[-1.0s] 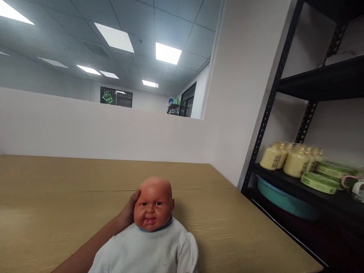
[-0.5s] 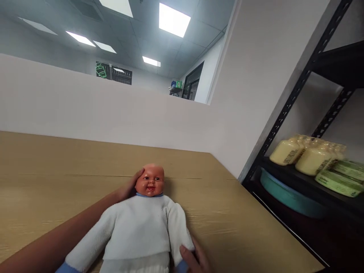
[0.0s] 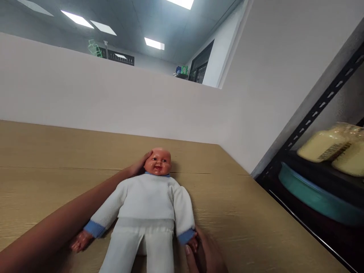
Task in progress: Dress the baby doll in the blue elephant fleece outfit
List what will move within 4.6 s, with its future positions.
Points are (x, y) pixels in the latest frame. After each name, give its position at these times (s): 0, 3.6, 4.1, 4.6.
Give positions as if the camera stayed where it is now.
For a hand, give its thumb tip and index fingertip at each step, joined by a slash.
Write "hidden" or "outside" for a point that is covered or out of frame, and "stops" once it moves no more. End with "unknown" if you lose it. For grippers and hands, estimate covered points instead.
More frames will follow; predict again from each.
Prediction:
baby doll in white clothes: (147, 212) (145, 224) stops

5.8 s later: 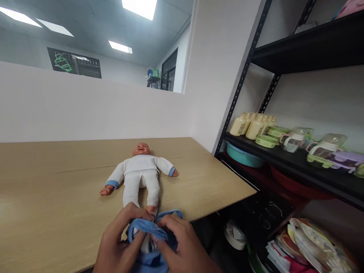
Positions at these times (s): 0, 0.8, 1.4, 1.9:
blue elephant fleece outfit: (151, 243) (183, 249) (152, 240) (159, 243)
left hand: (147, 221)/(149, 220) (169, 243)/(172, 236) (144, 227)/(152, 210) (139, 217)/(143, 206)
right hand: (158, 242)/(157, 230) (223, 198)/(212, 200) (167, 257)/(164, 235) (161, 229)/(158, 220)

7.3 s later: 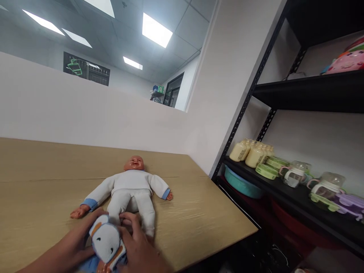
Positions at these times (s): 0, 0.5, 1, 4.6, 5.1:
blue elephant fleece outfit: (105, 249) (112, 240) (118, 230) (137, 242) (142, 242)
right hand: (119, 266)/(110, 227) (122, 243)/(115, 235) (137, 206)/(131, 215) unknown

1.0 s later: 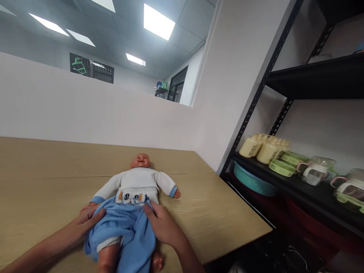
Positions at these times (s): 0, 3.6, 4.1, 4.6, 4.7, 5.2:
blue elephant fleece outfit: (125, 229) (145, 242) (150, 242) (149, 244) (149, 242) (148, 240)
left hand: (105, 209)/(115, 212) (146, 242)/(155, 238) (140, 251)/(168, 224) (141, 249)/(167, 218) (142, 244)/(166, 214) (144, 242)/(167, 210)

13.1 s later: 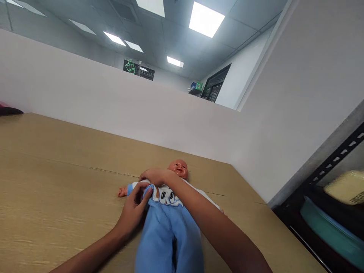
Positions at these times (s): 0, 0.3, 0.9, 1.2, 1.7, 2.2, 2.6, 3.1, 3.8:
blue elephant fleece outfit: (168, 229) (169, 228) (169, 225) (170, 226) (170, 233) (167, 233) (164, 235) (164, 235) (165, 238)
left hand: (153, 190)/(154, 190) (154, 196)/(155, 196) (150, 202)/(149, 197) (152, 196)/(148, 192) (154, 191)/(152, 191) (152, 184)/(149, 185) (154, 184)/(150, 183) (151, 184)/(149, 184) (151, 187)/(149, 188)
right hand: (146, 190)/(141, 187) (148, 181)/(143, 174) (160, 193)/(156, 185) (159, 194)/(158, 188) (156, 194)/(158, 191) unknown

